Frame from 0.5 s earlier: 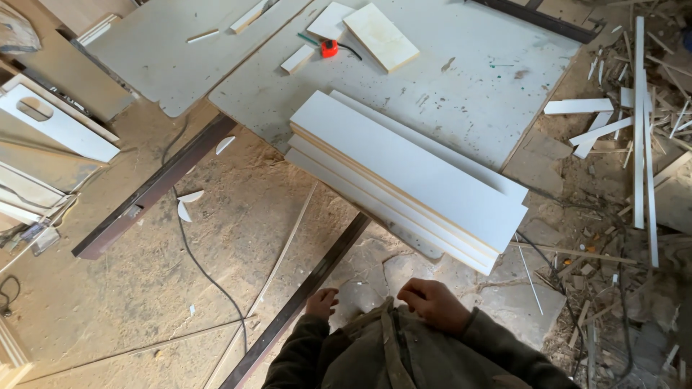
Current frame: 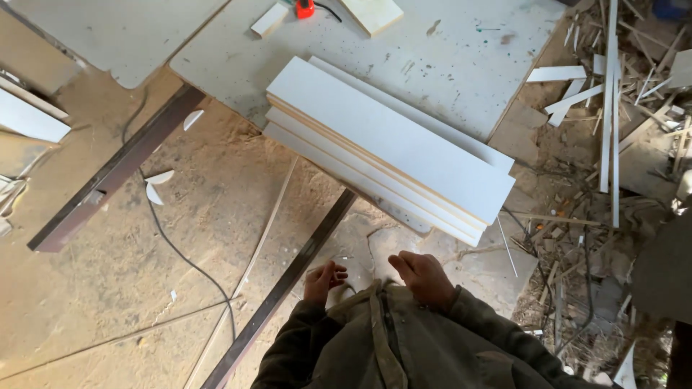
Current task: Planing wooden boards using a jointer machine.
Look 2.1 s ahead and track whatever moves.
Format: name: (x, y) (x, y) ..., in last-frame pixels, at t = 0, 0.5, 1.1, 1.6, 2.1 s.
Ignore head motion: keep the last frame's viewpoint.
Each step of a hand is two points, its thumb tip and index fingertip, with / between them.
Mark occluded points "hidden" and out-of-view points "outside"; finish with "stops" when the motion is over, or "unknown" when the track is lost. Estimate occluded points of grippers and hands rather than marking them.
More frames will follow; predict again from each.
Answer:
left hand: (329, 264)/(338, 275) (334, 228)/(383, 223) (352, 248)/(403, 269) (343, 239)/(359, 238) (355, 226)/(368, 223)
right hand: (393, 267)/(402, 276) (363, 265)/(355, 235) (370, 265)/(381, 271) (403, 243)/(394, 257) (403, 243)/(397, 258)

